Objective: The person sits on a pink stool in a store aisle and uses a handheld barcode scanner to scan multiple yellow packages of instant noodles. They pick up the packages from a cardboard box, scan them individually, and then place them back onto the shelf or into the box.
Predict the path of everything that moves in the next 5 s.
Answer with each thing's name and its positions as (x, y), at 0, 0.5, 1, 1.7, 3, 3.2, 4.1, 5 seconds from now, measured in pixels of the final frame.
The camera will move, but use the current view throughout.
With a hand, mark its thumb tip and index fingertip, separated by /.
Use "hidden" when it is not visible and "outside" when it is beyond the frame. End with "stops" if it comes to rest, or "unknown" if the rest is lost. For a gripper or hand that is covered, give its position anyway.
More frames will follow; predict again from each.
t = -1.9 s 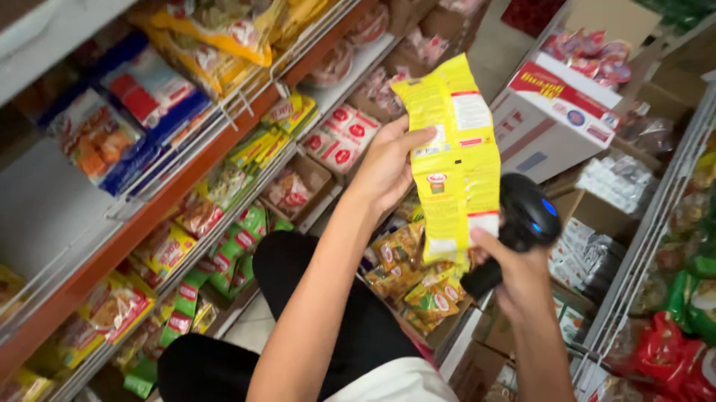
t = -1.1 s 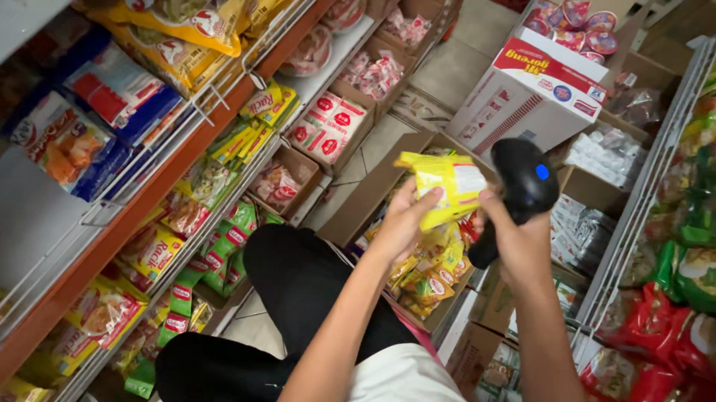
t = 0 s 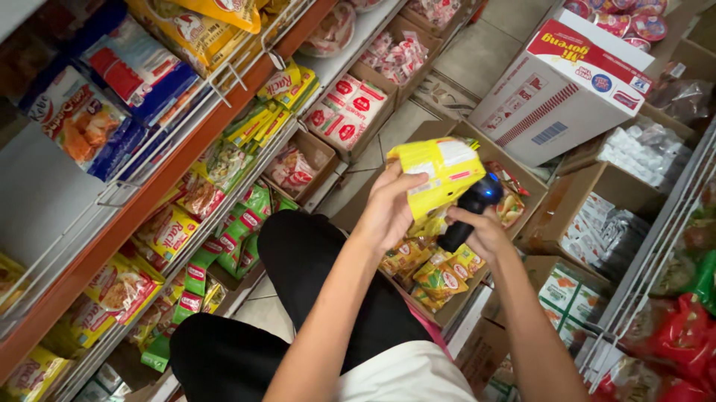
strip of yellow seasoning sachets: (440, 179) (465, 131) (504, 154) (437, 217) (434, 203) (450, 220) (435, 207) (419, 205)
black handheld barcode scanner: (475, 204) (518, 211) (593, 233) (494, 239) (494, 217) (526, 206) (490, 163) (463, 251)
left hand: (420, 177)/(430, 154) (449, 64)/(457, 28) (477, 74)/(506, 69) (435, 212)/(447, 204) (421, 181)/(440, 177) (407, 188)/(448, 198) (425, 207)/(438, 201) (411, 200)/(422, 193)
right hand: (451, 210)/(453, 195) (474, 220)/(482, 209) (541, 227)/(558, 209) (469, 246)/(473, 247) (458, 238)/(471, 223) (483, 217)/(502, 203) (467, 175)/(468, 171) (454, 273)/(459, 257)

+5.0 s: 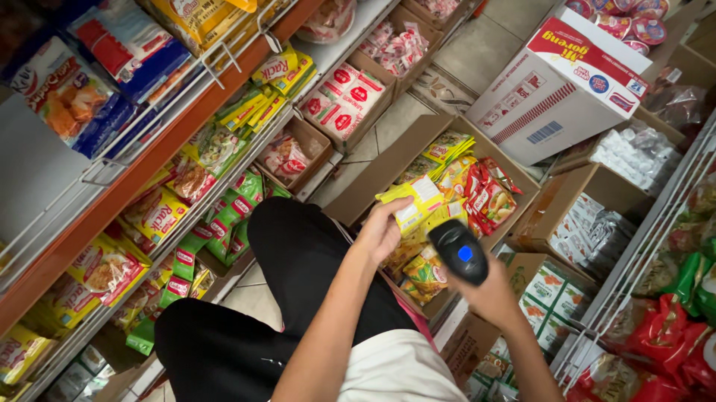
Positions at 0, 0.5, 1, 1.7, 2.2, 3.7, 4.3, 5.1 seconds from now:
strip of yellow seasoning sachets: (416, 204) (445, 199) (446, 210) (415, 192) (420, 195) (439, 206) (452, 209) (419, 203)
black handheld barcode scanner: (459, 252) (487, 206) (515, 227) (560, 154) (486, 246) (502, 215) (521, 218) (446, 260)
left hand: (409, 199)/(420, 192) (433, 187)/(446, 182) (407, 167)/(443, 174) (405, 185)/(410, 171) (408, 177)/(426, 174) (410, 173)/(441, 180) (422, 184)/(458, 192) (396, 183)/(422, 184)
right hand: (449, 274)/(454, 258) (462, 220)/(465, 209) (478, 234)/(493, 224) (528, 162)/(535, 153) (473, 267)/(488, 247) (474, 232)/(477, 216) (491, 217)/(501, 211) (439, 283)/(446, 254)

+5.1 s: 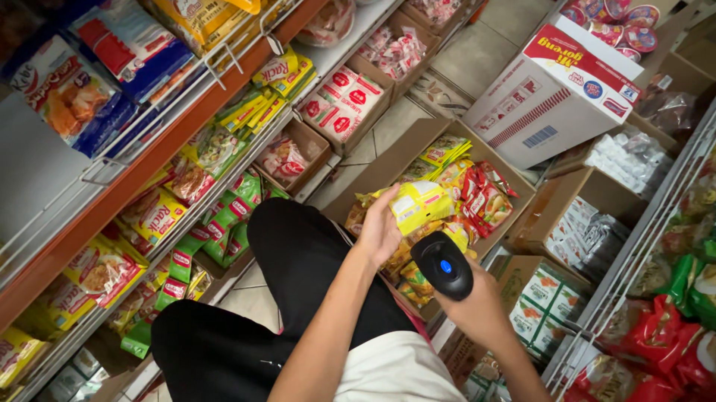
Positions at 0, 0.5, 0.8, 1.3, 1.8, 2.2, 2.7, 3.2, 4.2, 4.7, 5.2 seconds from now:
strip of yellow seasoning sachets: (417, 208) (434, 213) (449, 213) (460, 226) (430, 213) (427, 206) (431, 210) (446, 209) (422, 207) (425, 203) (436, 221)
black handheld barcode scanner: (443, 266) (498, 230) (494, 234) (529, 231) (493, 234) (444, 267) (492, 244) (488, 239) (493, 225) (447, 269) (492, 244)
left hand: (394, 188)/(420, 189) (408, 189)/(435, 195) (425, 175)/(449, 184) (437, 183)/(466, 194) (417, 199)/(435, 196) (403, 190)/(427, 188) (404, 191)/(429, 191) (424, 174)/(448, 173) (410, 196)/(428, 193) (401, 185)/(426, 185) (400, 187)/(441, 198)
right hand: (436, 288)/(443, 259) (468, 241)/(472, 231) (469, 243)/(473, 237) (493, 233)/(506, 227) (467, 242)/(473, 237) (431, 289)/(436, 288) (461, 252)/(472, 235) (460, 249)/(463, 241) (468, 236)/(473, 230) (437, 293)/(440, 289) (462, 249)/(470, 240)

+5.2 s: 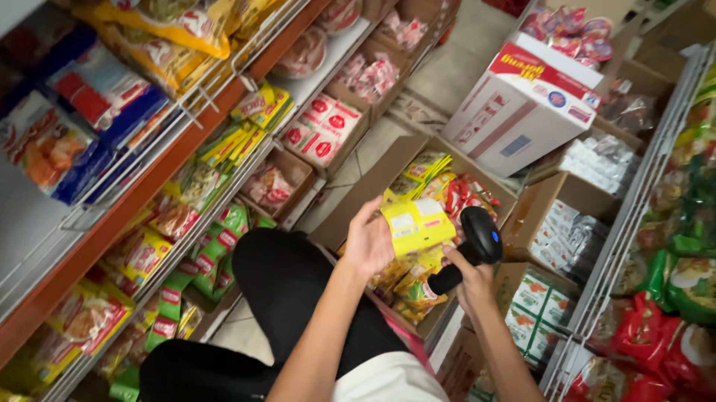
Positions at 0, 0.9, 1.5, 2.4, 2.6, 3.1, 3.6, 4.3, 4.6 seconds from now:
strip of yellow seasoning sachets: (417, 226) (422, 209) (400, 209) (405, 215) (411, 221) (413, 208) (405, 223) (392, 211) (392, 210)
black handheld barcode scanner: (475, 243) (482, 200) (444, 238) (463, 214) (462, 208) (472, 184) (465, 195) (439, 242) (435, 242)
left hand: (377, 196)/(420, 202) (412, 226)/(419, 212) (393, 209)/(402, 205) (341, 198)/(400, 209) (333, 197)/(403, 209) (405, 233)/(411, 213) (400, 222)/(399, 216) (386, 215)/(389, 208) (385, 214)/(385, 205)
right hand: (446, 250)/(453, 241) (450, 205)/(461, 197) (430, 258)/(432, 252) (436, 225)/(443, 209) (436, 221)/(445, 211) (445, 188)/(452, 181) (441, 206)/(444, 200) (410, 245)/(420, 240) (406, 239)/(418, 237)

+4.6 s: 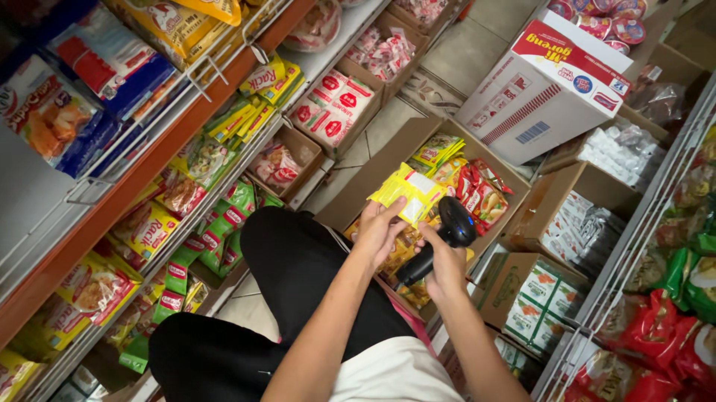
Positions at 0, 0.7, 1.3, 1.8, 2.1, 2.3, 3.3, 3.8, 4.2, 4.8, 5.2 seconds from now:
strip of yellow seasoning sachets: (408, 195) (406, 196) (405, 194) (405, 192) (405, 194) (404, 194) (414, 196) (401, 196) (400, 203) (395, 205) (416, 210)
black handheld barcode scanner: (450, 230) (449, 225) (466, 218) (466, 242) (463, 243) (466, 225) (444, 226) (454, 241) stops
left hand: (401, 199)/(401, 190) (396, 197)/(396, 189) (395, 197)/(395, 196) (395, 197)/(396, 194) (394, 197)/(396, 194) (394, 197)/(395, 195) (402, 198)/(404, 192) (389, 200)/(392, 195) (388, 206)/(388, 200) (383, 204)/(385, 203) (404, 203)/(404, 202)
right hand: (421, 226)/(434, 224) (423, 222)/(435, 213) (448, 232)/(451, 224) (466, 274)/(470, 266) (462, 271)/(466, 262) (451, 244)/(453, 237) (430, 242)/(433, 245) (448, 330)/(449, 321) (454, 355)/(451, 345) (421, 336)/(411, 332) (421, 242)/(426, 227)

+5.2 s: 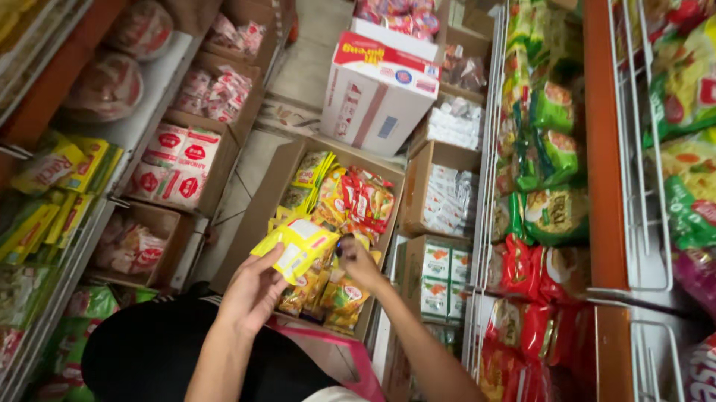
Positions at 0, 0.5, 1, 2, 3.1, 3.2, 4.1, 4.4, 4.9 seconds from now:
strip of yellow seasoning sachets: (295, 247) (296, 247) (295, 222) (315, 251) (275, 163) (263, 161) (293, 199) (302, 208) (296, 188)
left hand: (278, 246)/(282, 242) (278, 237)/(294, 231) (249, 191)/(264, 184) (250, 233)/(269, 221) (276, 193)/(242, 173) (254, 182)/(195, 156) (270, 196)/(263, 172) (275, 205)/(278, 195) (250, 154)/(242, 149)
right hand: (337, 262)/(338, 245) (309, 243)/(308, 231) (335, 257)/(331, 257) (371, 270)/(369, 272) (297, 111)/(276, 111) (293, 109)/(271, 109) (304, 180)/(291, 172) (309, 202)/(327, 169) (316, 242)/(322, 212)

